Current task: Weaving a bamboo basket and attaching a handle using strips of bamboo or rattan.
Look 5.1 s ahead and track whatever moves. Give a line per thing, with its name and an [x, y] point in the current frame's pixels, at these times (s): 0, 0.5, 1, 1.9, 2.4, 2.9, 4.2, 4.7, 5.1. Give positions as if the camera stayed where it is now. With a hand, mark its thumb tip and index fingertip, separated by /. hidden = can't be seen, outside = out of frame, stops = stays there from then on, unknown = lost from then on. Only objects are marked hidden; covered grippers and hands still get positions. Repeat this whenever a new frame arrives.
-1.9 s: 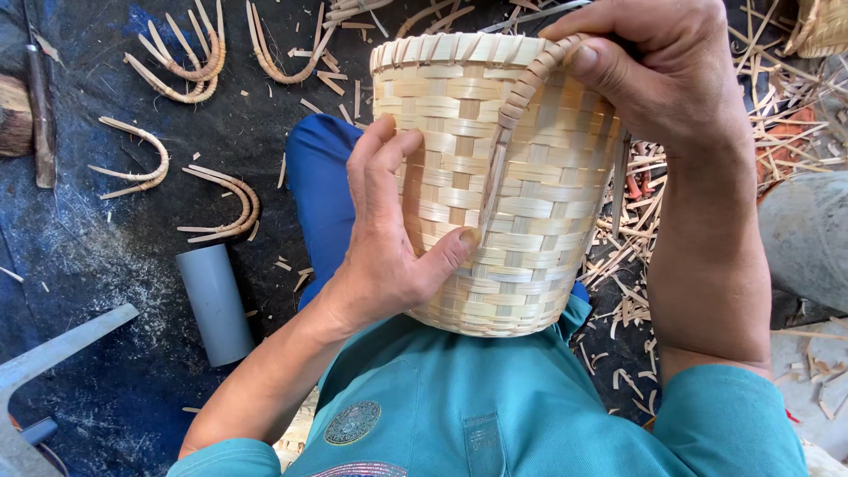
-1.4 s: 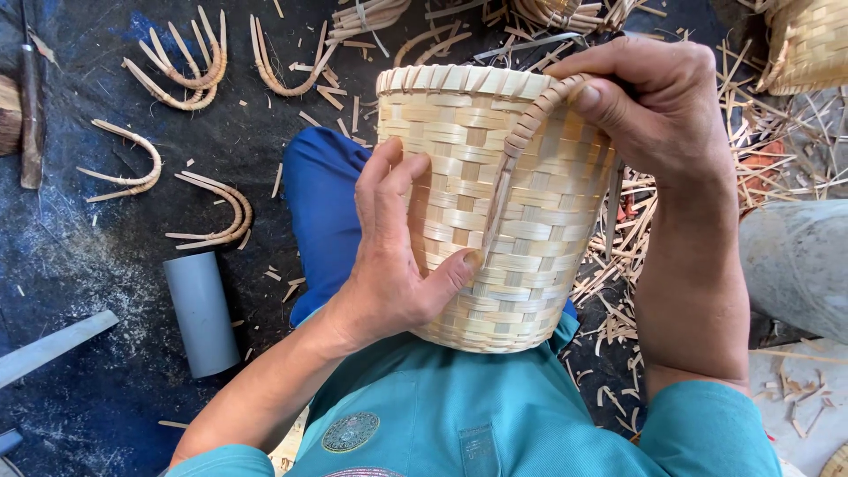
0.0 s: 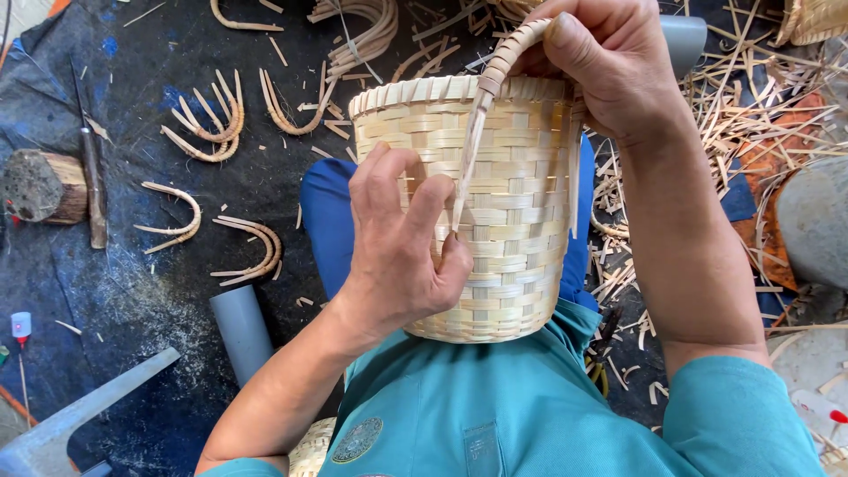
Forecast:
woven bamboo basket: [474, 209] [475, 214] [471, 215] [471, 213] [472, 217] [469, 216] [461, 234] [471, 236] [485, 218]
wrapped U-shaped rattan handle: [537, 29] [584, 12] [574, 16] [568, 73] [576, 43] [620, 104] [483, 85] [486, 71] [488, 54]
left hand: [454, 242]/[447, 187] [471, 232]/[445, 201] [469, 238]/[443, 201] [468, 235]/[444, 200] [473, 237]/[449, 203] [470, 235]/[445, 198] [438, 178]/[442, 98] [427, 168]/[406, 128] [448, 110]/[442, 72]
right hand: [563, 34]/[534, 45] [611, 4]/[595, 23] [592, 5]/[591, 24] [574, 67]/[577, 59] [583, 48]/[561, 43] [629, 105]/[618, 97] [495, 89]/[478, 76] [488, 87]/[473, 56] [564, 180]/[522, 69]

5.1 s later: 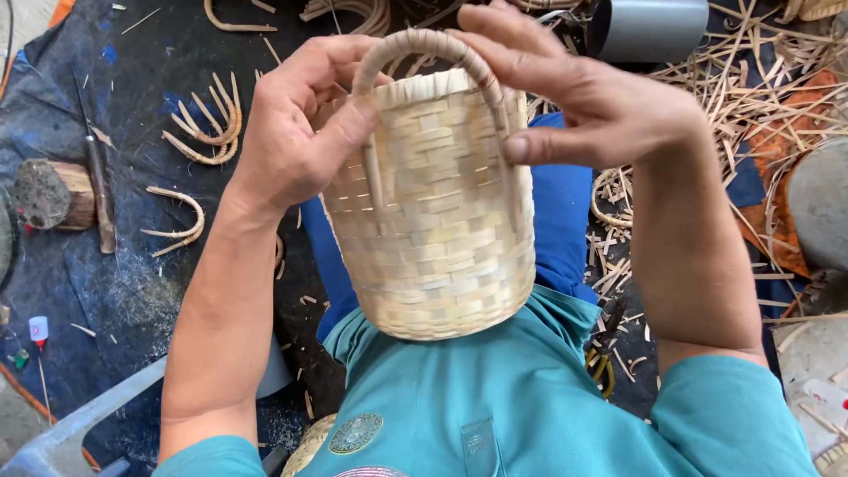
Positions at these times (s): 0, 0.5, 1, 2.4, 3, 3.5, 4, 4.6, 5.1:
woven bamboo basket: [435, 207] [437, 202] [447, 197] [449, 210] [448, 208] [446, 208] [443, 196] [443, 192] [459, 185]
wrapped U-shaped rattan handle: [421, 40] [397, 36] [415, 20] [403, 33] [405, 34] [396, 34] [414, 32] [417, 24] [392, 23]
left hand: [379, 99]/[383, 61] [347, 80]/[362, 79] [356, 59]/[389, 78] [350, 66]/[395, 80] [349, 68]/[395, 89] [341, 73]/[392, 83] [353, 62]/[393, 78] [367, 54]/[399, 70] [485, 229]/[466, 197]
right hand: [516, 163]/[462, 52] [475, 162]/[441, 61] [487, 103]/[472, 51] [451, 66]/[475, 84] [446, 72]/[478, 88] [436, 69]/[469, 87] [450, 56]/[472, 74] [454, 51]/[482, 74] [431, 59]/[454, 70]

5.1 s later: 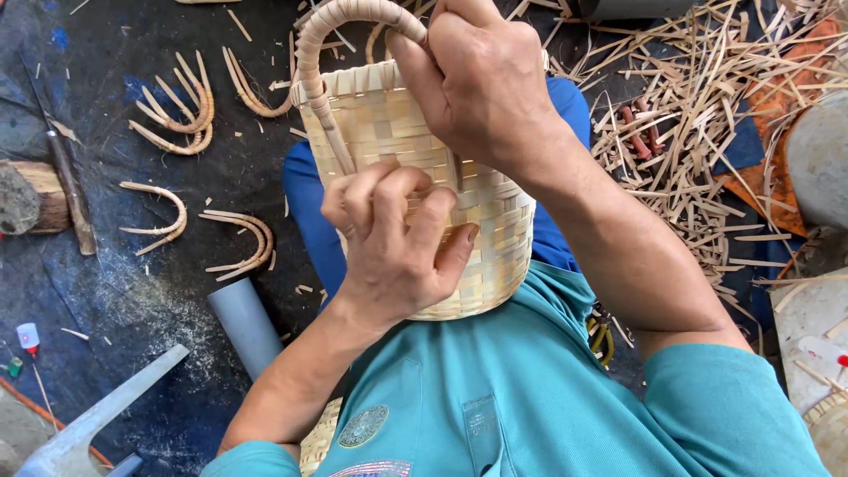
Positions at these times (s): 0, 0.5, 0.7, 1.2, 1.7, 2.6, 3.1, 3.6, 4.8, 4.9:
woven bamboo basket: [444, 183] [449, 182] [452, 185] [445, 179] [420, 189] [425, 193] stops
wrapped U-shaped rattan handle: [360, 8] [353, 17] [355, 20] [360, 25] [366, 25] [402, 49] [423, 34] [426, 34] [406, 76] [408, 76]
left hand: [473, 227]/[451, 196] [471, 224]/[451, 189] [471, 223]/[449, 191] [469, 217]/[448, 187] [316, 95]/[313, 42] [401, 146]/[386, 61] [414, 143]/[393, 66] [413, 165]/[391, 62] [443, 241]/[401, 222] [446, 248]/[402, 228]
right hand: [406, 47]/[432, 58] [386, 54]/[431, 75] [388, 54]/[423, 73] [406, 59]/[428, 67] [398, 76]/[446, 83] [430, 31]/[439, 29] [466, 16]/[463, 19] [428, 63]/[412, 44] [401, 76]/[389, 66] [412, 74]/[403, 70]

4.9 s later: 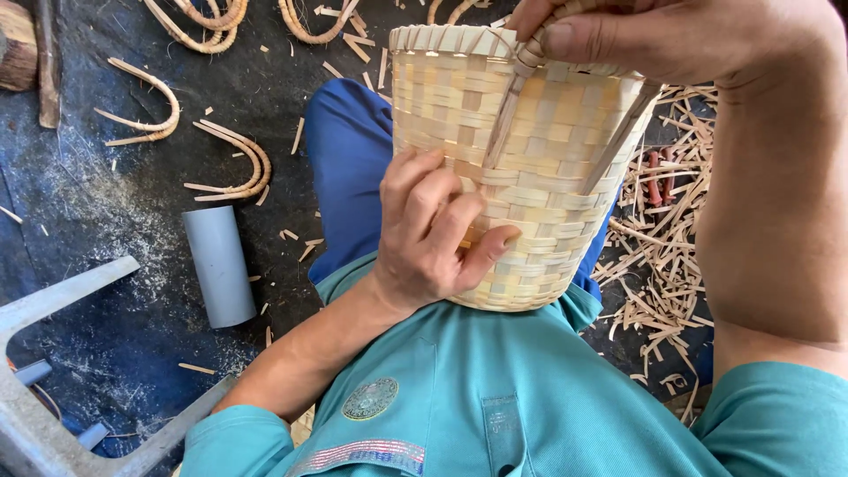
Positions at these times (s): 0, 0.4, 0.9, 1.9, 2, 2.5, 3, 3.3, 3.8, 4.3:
wrapped U-shaped rattan handle: [543, 37] [539, 31] [536, 32] outside outside outside outside outside [532, 14] [528, 12]
left hand: [517, 232]/[477, 199] [514, 232]/[475, 196] [519, 224]/[477, 196] [498, 133]/[506, 39] [502, 138]/[503, 39] [506, 131]/[498, 39] [497, 147]/[495, 45] [495, 152]/[487, 47] [492, 243]/[464, 201] [489, 240]/[469, 198]
right hand: [554, 36]/[537, 29] [544, 30]/[527, 18] [545, 31]/[525, 18] [586, 8]/[572, 10] [584, 8]/[566, 8] [601, 0]/[574, 14] [556, 34]/[530, 18] [551, 31]/[525, 15] [545, 9]/[512, 9] [545, 3]/[512, 1]

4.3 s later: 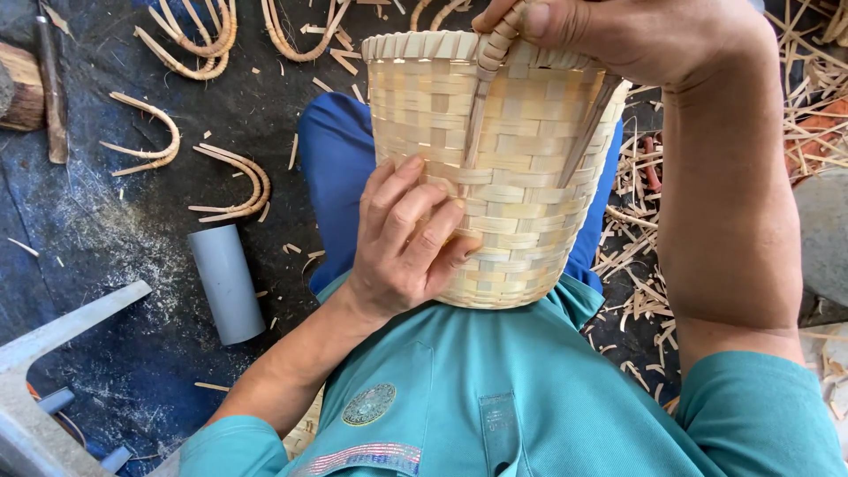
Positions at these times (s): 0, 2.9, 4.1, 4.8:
wrapped U-shaped rattan handle: [509, 24] [472, 111] [499, 29] [496, 38]
left hand: [482, 246]/[460, 205] [485, 220]/[455, 196] [499, 215]/[464, 200] [494, 213]/[462, 193]
right hand: [524, 16]/[494, 13] [462, 76]/[491, 51] [491, 94]/outside [476, 108]/outside

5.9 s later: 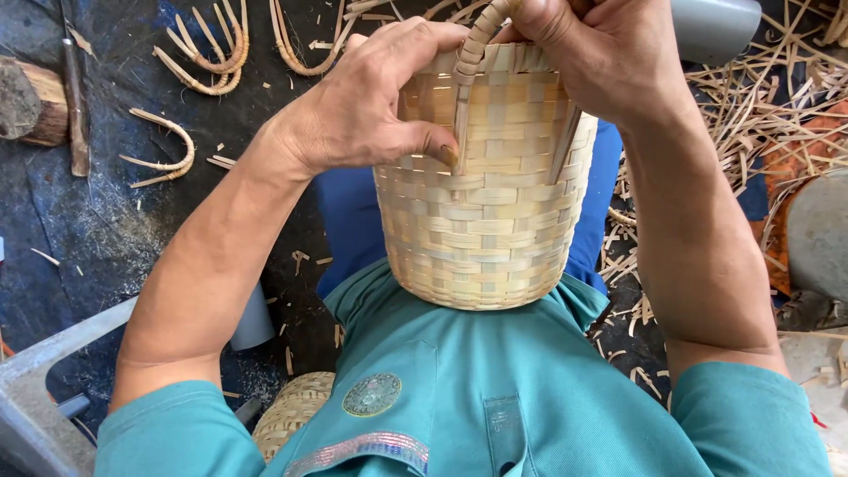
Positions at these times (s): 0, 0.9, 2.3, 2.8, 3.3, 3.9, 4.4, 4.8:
woven bamboo basket: [484, 179] [471, 184] [479, 181] [489, 172] [485, 182] [496, 183] [498, 181] [503, 181]
wrapped U-shaped rattan handle: [496, 16] [509, 17] hidden hidden [479, 86] [490, 95] [502, 23] [508, 29]
left hand: [458, 168]/[466, 43] [461, 153]/[462, 59] [476, 162]/[449, 48] [490, 232]/[465, 196] [493, 232]/[454, 208] [491, 225]/[449, 201] [471, 72]/outside [459, 60]/[469, 14]
right hand: [531, 9]/[510, 29] [567, 7]/[525, 27] unknown

